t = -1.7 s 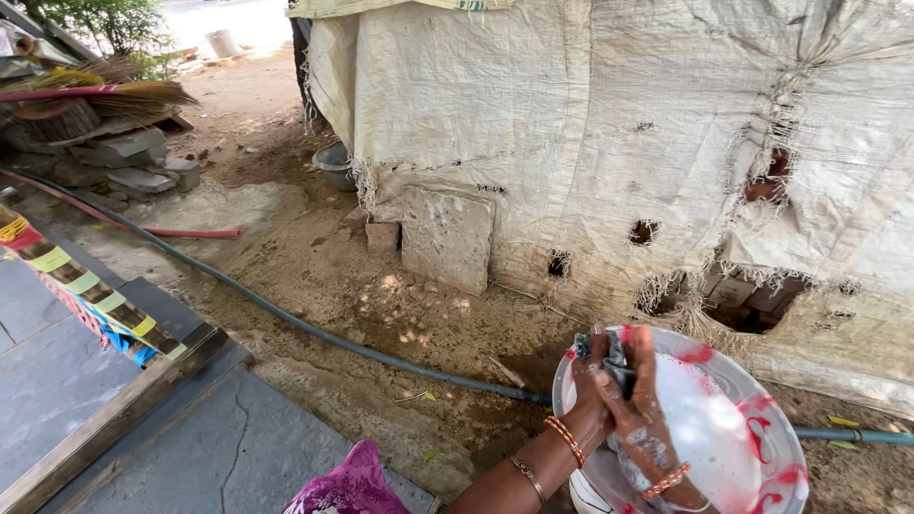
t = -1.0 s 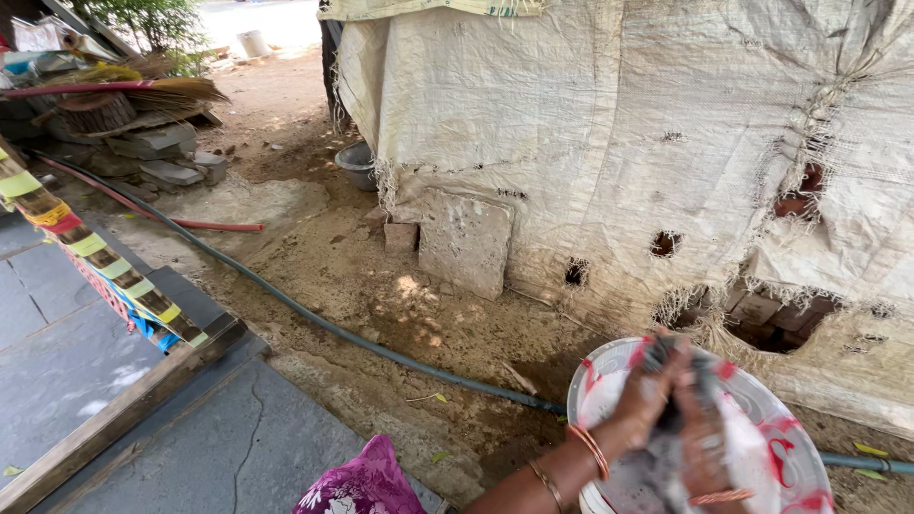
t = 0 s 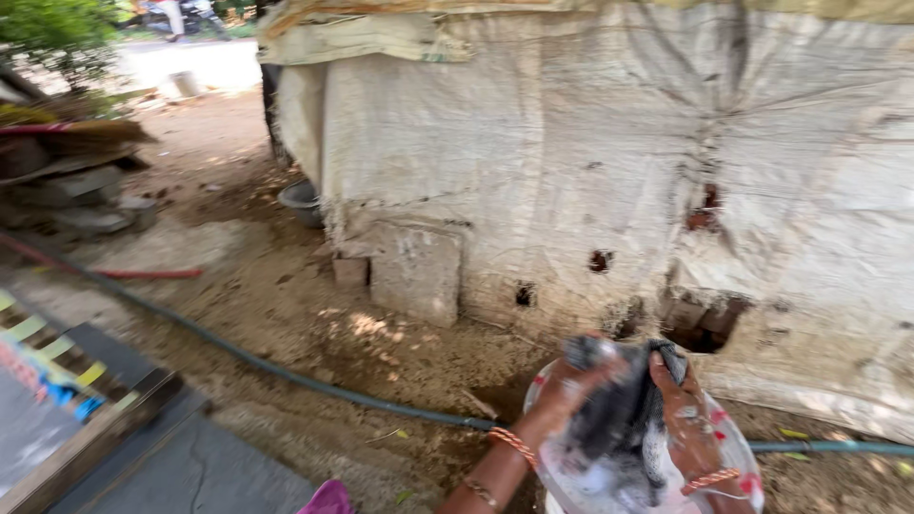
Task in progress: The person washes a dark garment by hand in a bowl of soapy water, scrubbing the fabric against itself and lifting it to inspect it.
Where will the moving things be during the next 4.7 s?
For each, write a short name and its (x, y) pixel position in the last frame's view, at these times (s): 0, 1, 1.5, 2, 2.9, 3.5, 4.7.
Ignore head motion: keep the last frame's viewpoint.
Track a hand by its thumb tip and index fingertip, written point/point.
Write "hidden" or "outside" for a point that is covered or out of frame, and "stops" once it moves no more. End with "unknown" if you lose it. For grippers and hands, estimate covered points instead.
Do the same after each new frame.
dark grey patterned garment: (617, 414) (588, 388) (597, 386) (583, 375) (588, 377) (619, 430) (622, 403)
left hand: (611, 360)/(594, 339) (601, 376)/(606, 381) (611, 373)/(625, 382) (599, 374)/(620, 379) (597, 370)/(616, 377) (603, 393)/(613, 390) (576, 335)/(600, 325)
right hand: (651, 375)/(651, 355) (605, 359)/(616, 325) (623, 372)/(641, 344) (613, 369)/(616, 352) (596, 386)/(608, 357) (617, 371)/(618, 351) (653, 354)/(643, 356)

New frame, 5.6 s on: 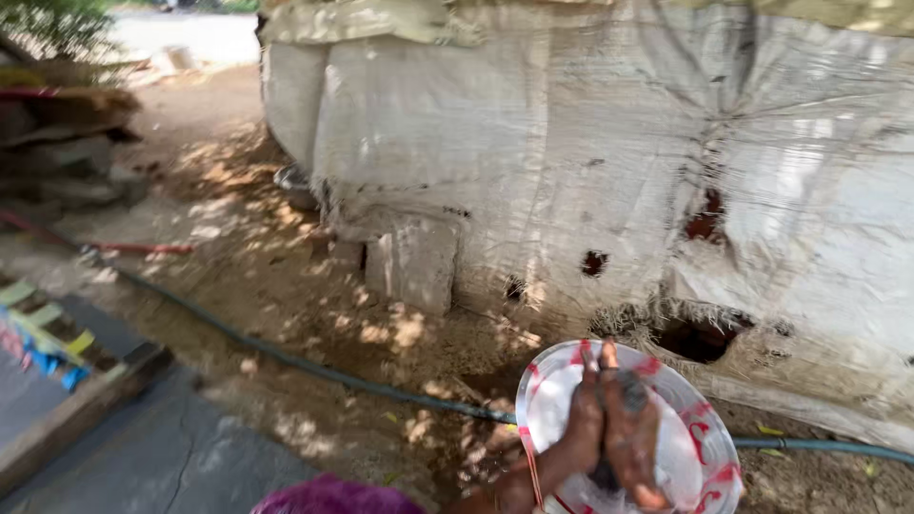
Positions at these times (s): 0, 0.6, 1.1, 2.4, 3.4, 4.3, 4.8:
dark grey patterned garment: (611, 428) (636, 395) (639, 403) (605, 417) (642, 403) (676, 422) (636, 422)
left hand: (589, 364)/(615, 360) (601, 364)/(627, 362) (624, 352)/(618, 345) (595, 362)/(615, 377) (594, 336)/(595, 304) (613, 408)/(612, 384) (582, 399)/(578, 379)
right hand: (626, 371)/(623, 389) (619, 369)/(615, 381) (675, 349)/(677, 363) (603, 386)/(614, 393) (656, 352)/(672, 324) (699, 341)/(704, 316) (678, 372)/(695, 355)

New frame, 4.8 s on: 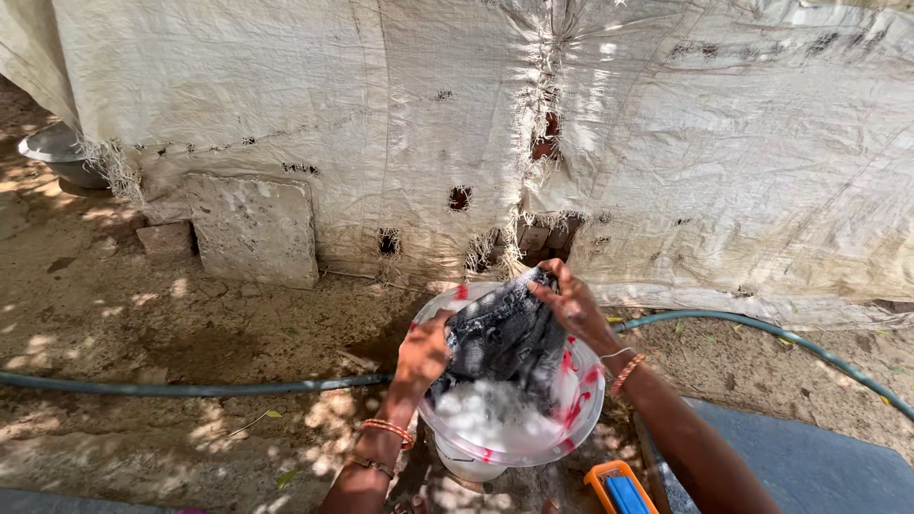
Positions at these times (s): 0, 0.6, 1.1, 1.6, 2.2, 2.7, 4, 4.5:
dark grey patterned garment: (500, 340) (485, 365) (521, 326) (516, 341) (518, 367) (539, 314) (501, 338) (545, 299)
left hand: (451, 334)/(444, 317) (469, 422)/(465, 412) (472, 384)/(465, 373) (447, 336)/(447, 330) (437, 334)/(440, 319) (483, 349)/(478, 332) (492, 363)/(463, 342) (490, 354)/(465, 317)
right hand: (525, 287)/(536, 267) (492, 346)/(493, 323) (537, 256)/(529, 226) (516, 303)/(501, 290) (458, 381)/(452, 372) (481, 213)/(472, 196) (505, 329)/(493, 286) (528, 226)/(526, 185)

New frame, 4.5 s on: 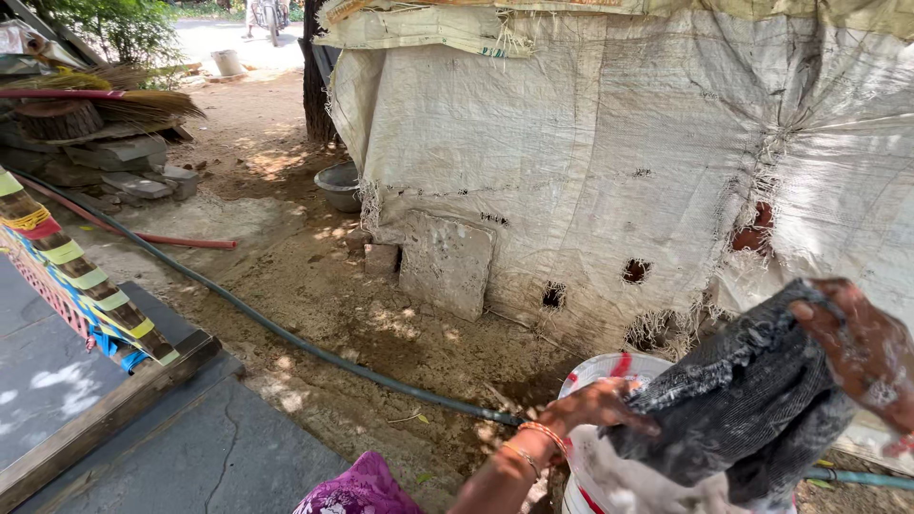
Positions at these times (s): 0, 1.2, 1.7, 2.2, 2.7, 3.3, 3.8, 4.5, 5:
dark grey patterned garment: (735, 400) (699, 422) (687, 435) (662, 437) (631, 447) (686, 405) (643, 387) (688, 421) (674, 411)
left hand: (655, 436)/(630, 392) (648, 453)/(630, 439) (621, 449)/(609, 415) (604, 466)/(604, 449) (654, 408)/(653, 408) (704, 326)/(704, 307) (608, 291)/(608, 294) (583, 363)/(578, 339) (554, 343)/(582, 324)
right hand: (730, 315)/(737, 274) (724, 366)/(716, 342) (723, 367)/(715, 351) (640, 479)/(649, 443) (635, 482)/(639, 438) (647, 434)/(706, 419) (752, 416)/(743, 399) (792, 404)/(780, 383) (810, 392)/(800, 393)

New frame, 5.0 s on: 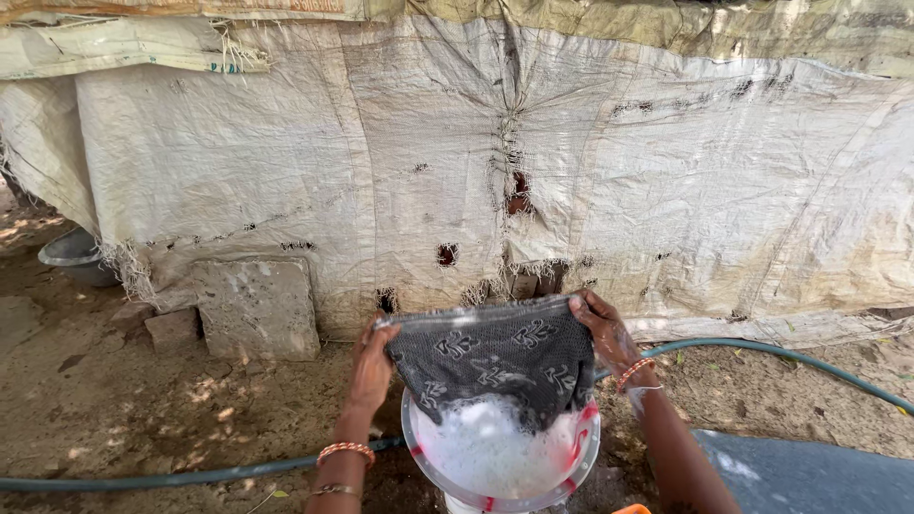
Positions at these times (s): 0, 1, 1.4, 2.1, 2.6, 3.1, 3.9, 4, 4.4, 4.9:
dark grey patterned garment: (493, 363) (463, 416) (475, 397) (464, 384) (461, 384) (466, 385) (465, 381) (462, 395) (463, 430) (471, 409)
left hand: (380, 347)/(399, 320) (441, 337)/(458, 348) (444, 331)/(462, 350) (443, 337)/(441, 344) (415, 340)/(402, 348) (416, 339)/(411, 340) (414, 347)/(416, 353) (416, 350)/(422, 362) (419, 353)/(444, 366) (442, 354)/(450, 371)
right hand: (571, 306)/(567, 309) (452, 349)/(455, 345) (475, 323)/(473, 323) (500, 364)/(504, 352) (516, 346)/(505, 343) (513, 358)/(509, 351) (522, 341)/(509, 331) (494, 354)/(482, 345) (427, 370)/(435, 372) (465, 357)/(472, 347)

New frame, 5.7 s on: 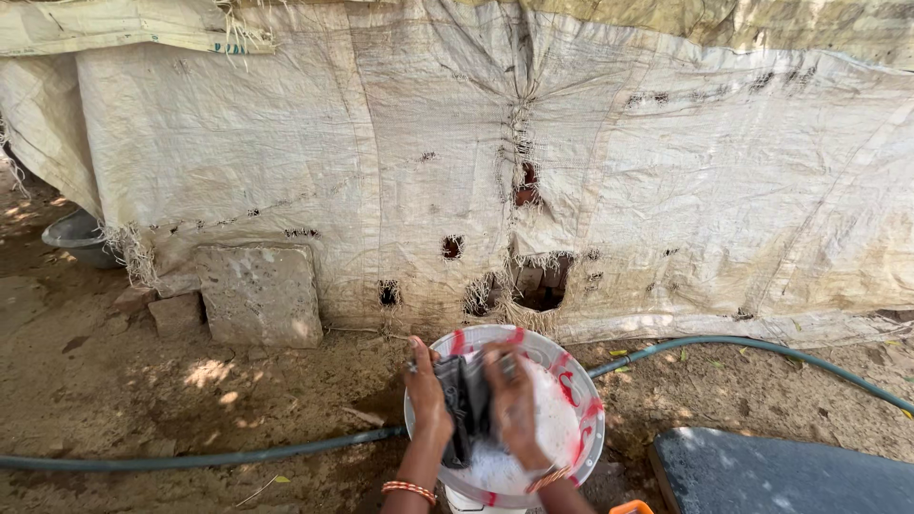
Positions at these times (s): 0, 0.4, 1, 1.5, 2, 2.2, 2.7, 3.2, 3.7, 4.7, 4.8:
dark grey patterned garment: (466, 403) (474, 439) (486, 414) (484, 392) (463, 397) (462, 416) (469, 396) (510, 328) (500, 412) (518, 354) (514, 361)
left hand: (415, 347)/(429, 368) (435, 364)/(456, 382) (448, 352)/(477, 376) (455, 338)/(450, 338) (425, 349)/(449, 359) (420, 346)/(443, 350) (436, 311)/(450, 329) (493, 352)/(450, 312) (441, 390)/(449, 361) (456, 386)/(448, 388) (455, 387)/(445, 381)
right hand: (489, 363)/(490, 347) (458, 383)/(465, 395) (492, 347)/(496, 354) (502, 352)/(504, 339) (443, 358)/(456, 353) (438, 372)/(442, 360) (439, 361)/(459, 315) (495, 266)/(491, 258) (478, 398)/(488, 384) (514, 280)/(519, 269) (513, 287)/(519, 278)

